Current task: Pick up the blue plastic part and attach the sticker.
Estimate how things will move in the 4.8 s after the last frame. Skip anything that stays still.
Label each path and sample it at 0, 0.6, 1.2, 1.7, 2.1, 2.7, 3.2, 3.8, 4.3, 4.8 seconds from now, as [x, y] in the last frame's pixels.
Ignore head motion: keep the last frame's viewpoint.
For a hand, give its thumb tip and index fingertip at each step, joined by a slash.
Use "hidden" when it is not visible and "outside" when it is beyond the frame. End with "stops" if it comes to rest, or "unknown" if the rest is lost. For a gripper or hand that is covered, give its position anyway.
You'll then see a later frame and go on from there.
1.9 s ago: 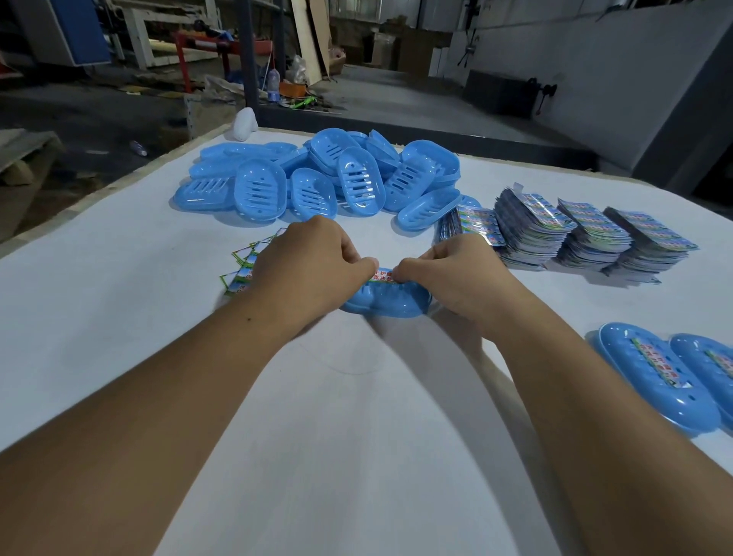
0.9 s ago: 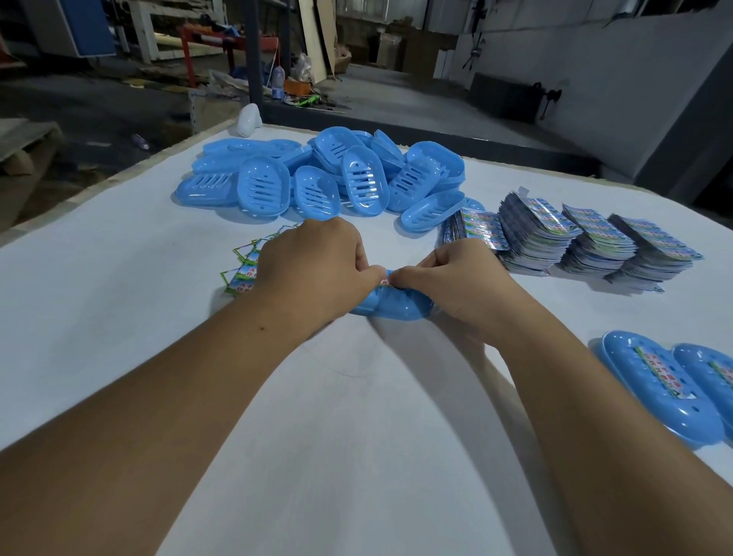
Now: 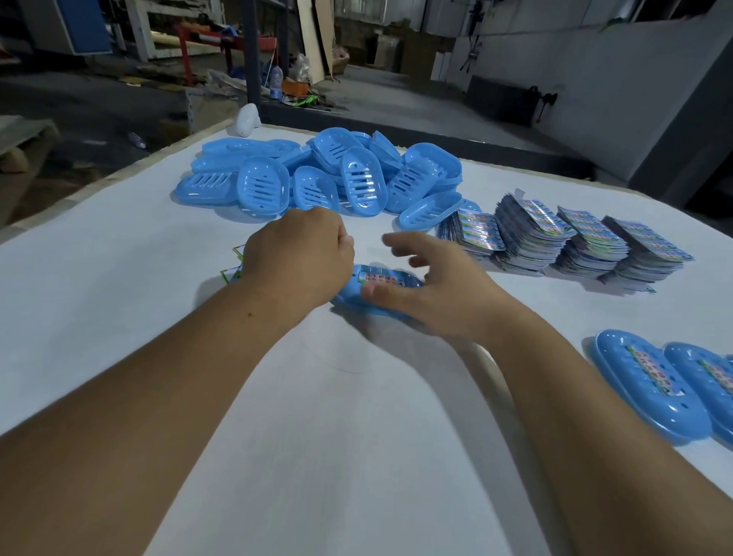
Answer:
blue plastic soap dish: [379, 288] [532, 317] [621, 375] [619, 361] [628, 368] stops
blue plastic soap dish: [429, 210] [429, 210] [429, 210] [429, 210] [429, 210] [429, 210] [430, 207] [384, 212] [386, 278] [384, 288]
colorful label sticker: [380, 277] [517, 312] [603, 366] [615, 366] [626, 366] stops
left hand: [345, 227]/[337, 241] [370, 245]/[355, 256] [372, 250]/[352, 263] [372, 250]/[355, 259] [359, 248]/[349, 255] [281, 221]/[280, 230] [304, 214]/[297, 222] [381, 273]/[363, 170] [387, 308]/[392, 235] [397, 300]/[394, 250]
right hand: [363, 289]/[379, 244] [470, 308]/[510, 283] [546, 351]/[592, 320] [543, 332]/[573, 305] [397, 264]/[408, 257] [393, 260]/[397, 250] [397, 240]/[408, 223] [413, 203]/[405, 227] [424, 204]/[433, 244] [428, 200]/[440, 233]

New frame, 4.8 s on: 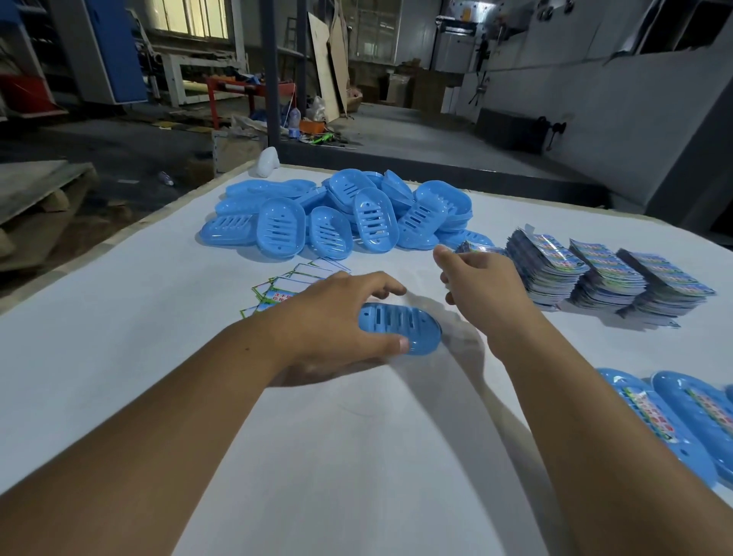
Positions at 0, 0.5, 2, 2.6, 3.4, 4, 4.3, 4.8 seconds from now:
sticker backing sheet: [284, 291] [314, 288] [386, 277] [390, 280] [367, 277] [307, 294] hidden hidden
colorful label sticker: hidden hidden [383, 288] [388, 291] [366, 287] hidden hidden hidden
left hand: [410, 341]/[406, 290] [311, 289]/[289, 269] [358, 248]/[338, 241] [372, 255]/[345, 243] [333, 243]/[334, 242] [280, 269]/[280, 245] [355, 255]/[355, 259] [387, 262]/[391, 277]
right hand: [439, 241]/[452, 270] [424, 242]/[429, 260] [412, 256]/[405, 284] [390, 263]/[396, 283] [393, 267]/[391, 295] [393, 275]/[401, 300] [398, 269]/[406, 293] [393, 265]/[398, 285]

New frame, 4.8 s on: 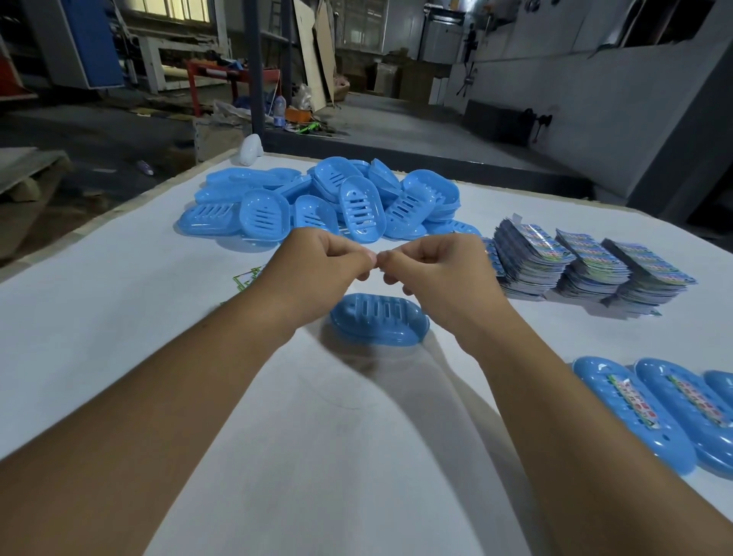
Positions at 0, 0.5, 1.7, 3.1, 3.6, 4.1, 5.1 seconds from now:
blue plastic soap dish: [379, 319] [379, 319] [380, 322] [379, 319] [439, 308] [543, 381] [626, 412]
colorful label sticker: [377, 260] [376, 255] [377, 304] [380, 309] [450, 309] [498, 333] [624, 398]
left hand: [373, 251]/[377, 266] [367, 239]/[360, 257] [362, 293]/[354, 305] [346, 263]/[335, 277] [351, 263]/[337, 274] [366, 269]/[352, 262] [365, 282]/[351, 290]
right hand: [379, 254]/[384, 275] [393, 250]/[387, 268] [392, 298]/[431, 312] [393, 277]/[408, 285] [404, 317]/[439, 280] [504, 377]/[545, 356] [466, 319]/[483, 297]

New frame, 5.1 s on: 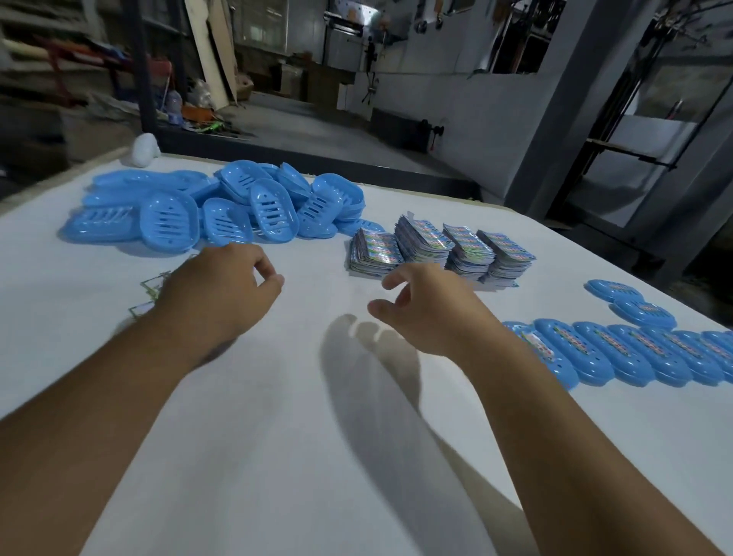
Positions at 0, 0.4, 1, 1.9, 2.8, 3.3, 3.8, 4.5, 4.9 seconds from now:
blue plastic soap dish: [227, 222] [227, 222] [222, 211] [268, 235] [297, 305] stops
sticker backing sheet: hidden hidden hidden hidden hidden hidden [242, 247] [291, 246] [291, 247]
colorful label sticker: hidden hidden hidden hidden hidden hidden [239, 258] [290, 256] [291, 257]
left hand: [281, 276]/[267, 284] [280, 283]/[270, 290] [230, 237]/[241, 228] [231, 206]/[249, 218] [227, 287]/[187, 277] [205, 292]/[190, 272] [226, 227]/[215, 205] [264, 248]/[258, 227] [268, 249]/[260, 224]
right hand: [370, 300]/[384, 282] [297, 280]/[300, 271] [298, 278]/[298, 279] [291, 273]/[307, 226] [289, 328]/[297, 276] [282, 317]/[297, 271] [284, 270]/[291, 263] [312, 248]/[310, 274] [311, 249]/[311, 269]

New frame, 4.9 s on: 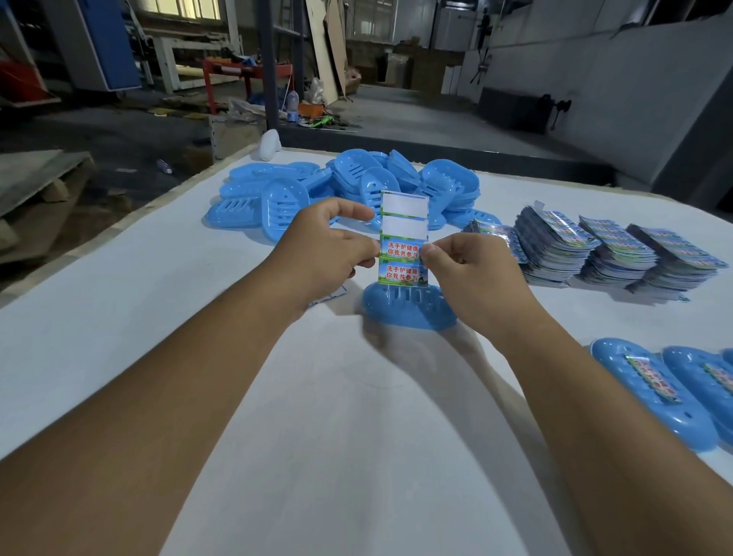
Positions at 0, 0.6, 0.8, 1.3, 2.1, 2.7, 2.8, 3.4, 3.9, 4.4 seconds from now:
sticker backing sheet: [403, 238] [398, 242] [403, 239] [380, 242] [327, 269] hidden hidden hidden hidden [282, 275]
colorful label sticker: [402, 250] [399, 252] [402, 253] [405, 246] [422, 252] [403, 262] [404, 262] [396, 255] [406, 256] [414, 286]
left hand: [380, 240]/[374, 214] [397, 246]/[388, 220] [391, 247]/[383, 223] [352, 242]/[343, 224] [301, 260]/[299, 236] [403, 249]/[395, 264] [406, 248]/[395, 267] [394, 235]/[387, 253] [387, 242]/[381, 259] [392, 275]/[385, 290]
right hand: [424, 242]/[422, 263] [398, 240]/[398, 255] [407, 243]/[406, 269] [424, 238]/[420, 264] [433, 242]/[428, 255] [414, 253]/[421, 274] [412, 252]/[420, 272] [405, 242]/[397, 261] [426, 252]/[431, 271] [432, 277]/[450, 293]

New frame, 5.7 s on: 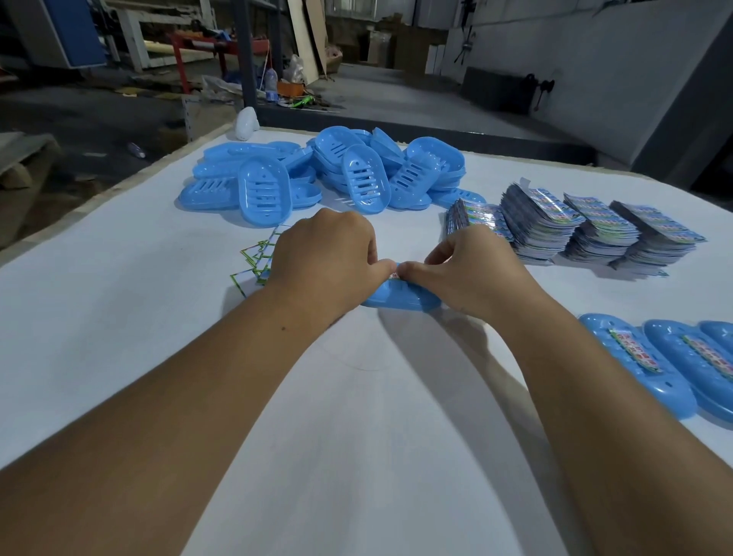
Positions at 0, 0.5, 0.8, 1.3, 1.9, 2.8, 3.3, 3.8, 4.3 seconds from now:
blue plastic soap dish: [401, 290] [399, 286] [395, 284] [510, 320] [598, 346] hidden hidden hidden hidden
blue plastic soap dish: [265, 191] [265, 191] [265, 191] [265, 191] [265, 191] [265, 191] [260, 184] [244, 186] [359, 199]
colorful label sticker: [396, 274] [387, 273] [394, 276] [511, 314] [602, 343] hidden hidden hidden hidden
left hand: [400, 258]/[368, 263] [367, 240]/[360, 253] [368, 237]/[360, 249] [380, 238]/[366, 249] [393, 242]/[376, 255] [387, 269]/[373, 275] [265, 211]/[271, 202] [251, 210]/[253, 214] [318, 173]/[327, 186]
right hand: [397, 263]/[433, 285] [393, 254]/[418, 242] [363, 313]/[387, 245] [473, 317]/[512, 295] [554, 336]/[597, 299] [402, 258]/[397, 243] [384, 256]/[384, 244] [387, 253]/[385, 244] [368, 251]/[399, 179]

